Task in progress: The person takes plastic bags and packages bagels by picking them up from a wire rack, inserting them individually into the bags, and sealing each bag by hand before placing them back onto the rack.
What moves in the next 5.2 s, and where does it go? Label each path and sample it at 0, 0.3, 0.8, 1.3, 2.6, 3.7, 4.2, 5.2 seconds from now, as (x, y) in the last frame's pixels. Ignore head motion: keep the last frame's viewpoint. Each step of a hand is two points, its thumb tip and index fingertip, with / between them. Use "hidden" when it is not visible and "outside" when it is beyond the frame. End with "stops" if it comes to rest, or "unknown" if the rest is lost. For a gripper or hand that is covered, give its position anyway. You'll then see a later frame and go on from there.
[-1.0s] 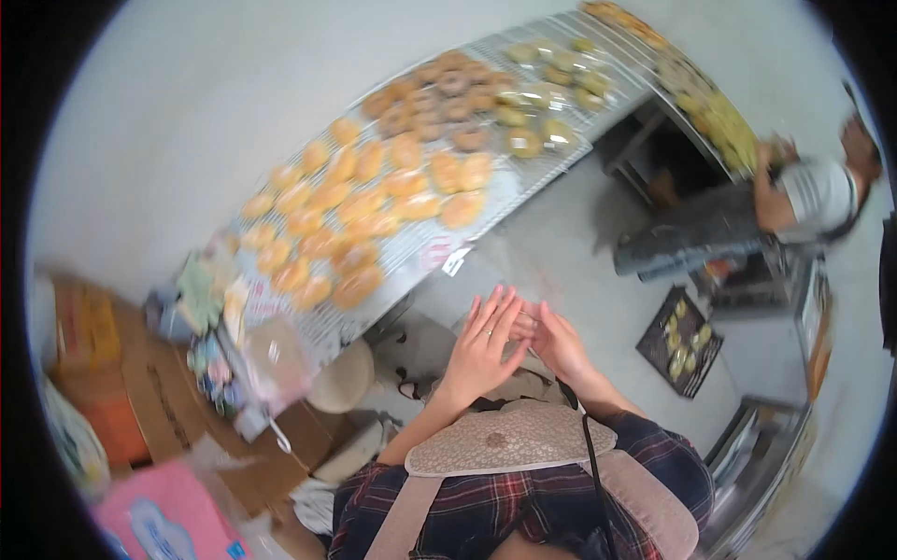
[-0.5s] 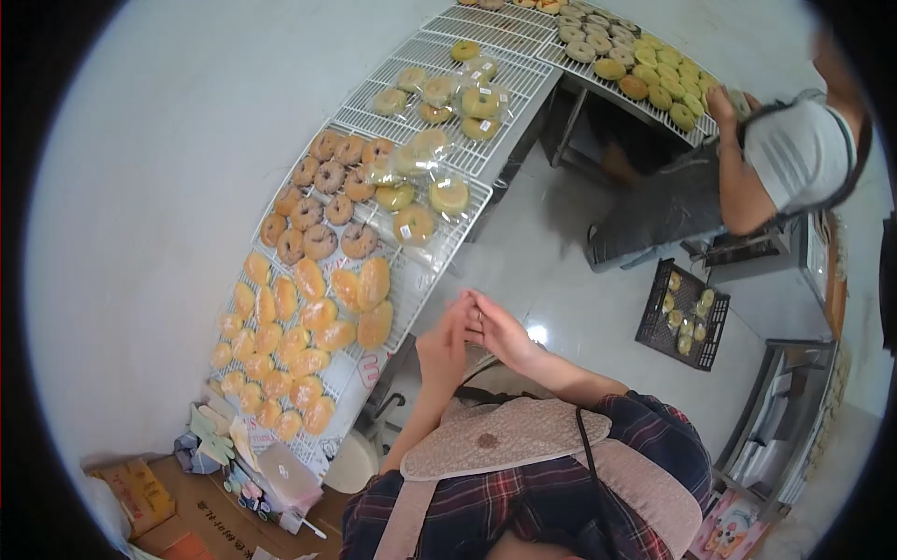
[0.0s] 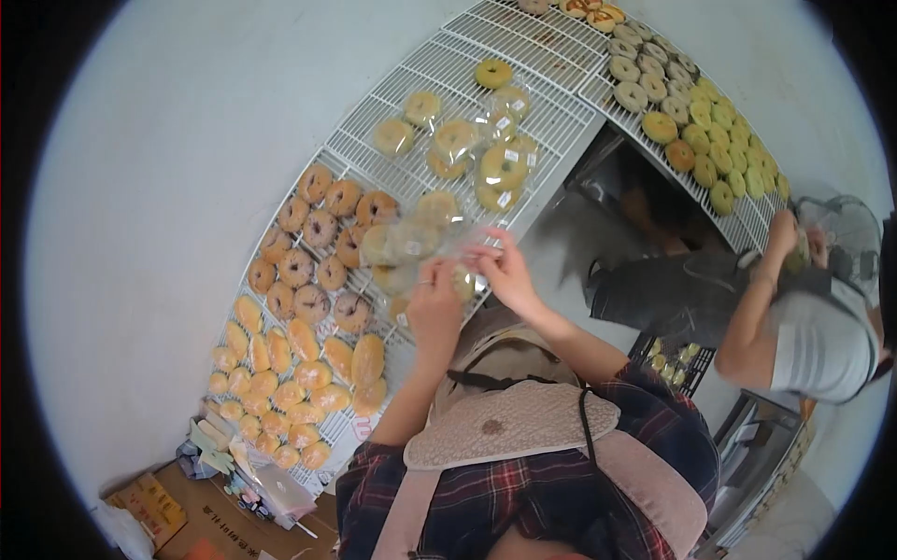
yellow-green bagel: (492, 73) (491, 72) (478, 75) (496, 170) (479, 213) (500, 330) (527, 337) (573, 349)
clear plastic bag with white label: (437, 244) (398, 193) (394, 144) (453, 110) (475, 185) (534, 353) (602, 387) (571, 367)
left hand: (444, 280)/(450, 263) (398, 238)/(394, 208) (395, 184)/(389, 151) (448, 158)/(473, 136) (487, 222)/(458, 195) (531, 382)/(540, 387) (597, 400)/(605, 403) (419, 422)/(415, 414)
right hand: (482, 252)/(480, 228) (490, 72)/(498, 69) (477, 72)/(483, 56) (513, 169)/(482, 118) (511, 180)/(504, 164) (555, 385)/(560, 380) (608, 405)/(613, 400) (588, 392)/(592, 389)

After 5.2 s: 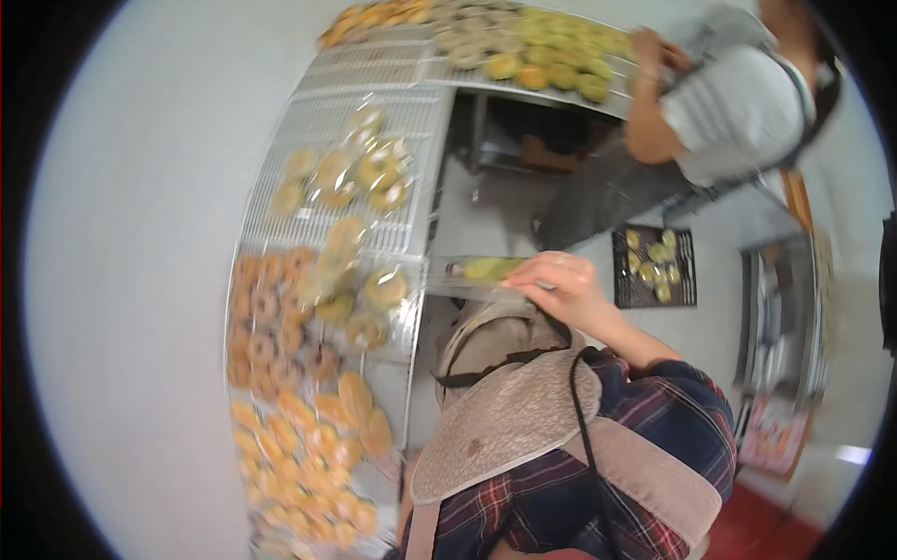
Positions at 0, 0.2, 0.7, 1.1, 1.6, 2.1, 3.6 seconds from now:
yellow-green bagel: (493, 269) (451, 326) (455, 339) (461, 334) (452, 329) (376, 270) (383, 176)
clear plastic bag with white label: (479, 274) (438, 337) (452, 333) (461, 334) (453, 330) (371, 269) (383, 176)
left hand: (429, 434)/(423, 429) (428, 368)/(391, 351) (425, 356)/(419, 363) (423, 353)/(430, 363) (428, 355)/(434, 360) (346, 283)/(365, 267) (378, 175)/(370, 200)
right hand: (514, 290)/(516, 285) (489, 326)/(496, 320) (483, 297)/(494, 297) (486, 297)/(498, 296) (458, 304)/(467, 314) (402, 271)/(377, 259) (394, 162)/(381, 153)

